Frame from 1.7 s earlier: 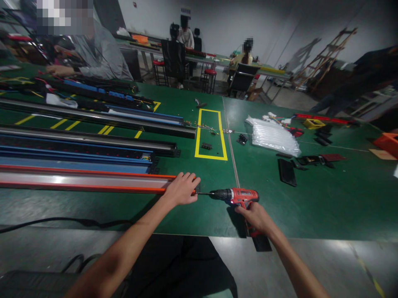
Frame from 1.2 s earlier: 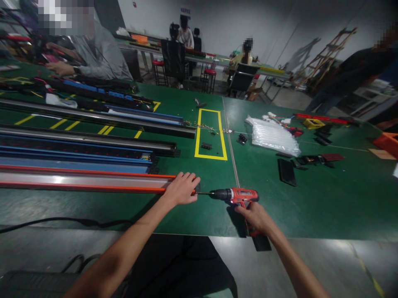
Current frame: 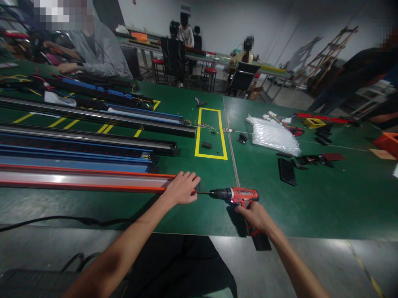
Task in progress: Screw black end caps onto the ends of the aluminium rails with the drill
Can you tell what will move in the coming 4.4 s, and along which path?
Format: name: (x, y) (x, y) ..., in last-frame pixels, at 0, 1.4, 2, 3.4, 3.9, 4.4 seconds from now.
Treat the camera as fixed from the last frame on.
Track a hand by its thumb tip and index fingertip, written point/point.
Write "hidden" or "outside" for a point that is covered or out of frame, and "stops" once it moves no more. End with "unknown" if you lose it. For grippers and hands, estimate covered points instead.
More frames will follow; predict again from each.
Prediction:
red and black cordless drill: (243, 197) (243, 197) (243, 198) (243, 198) (245, 191) (245, 187)
right hand: (238, 207)/(242, 213) (237, 207)/(243, 212) (238, 207)/(242, 212) (237, 207)/(241, 213) (239, 202)/(245, 208) (241, 199)/(247, 202)

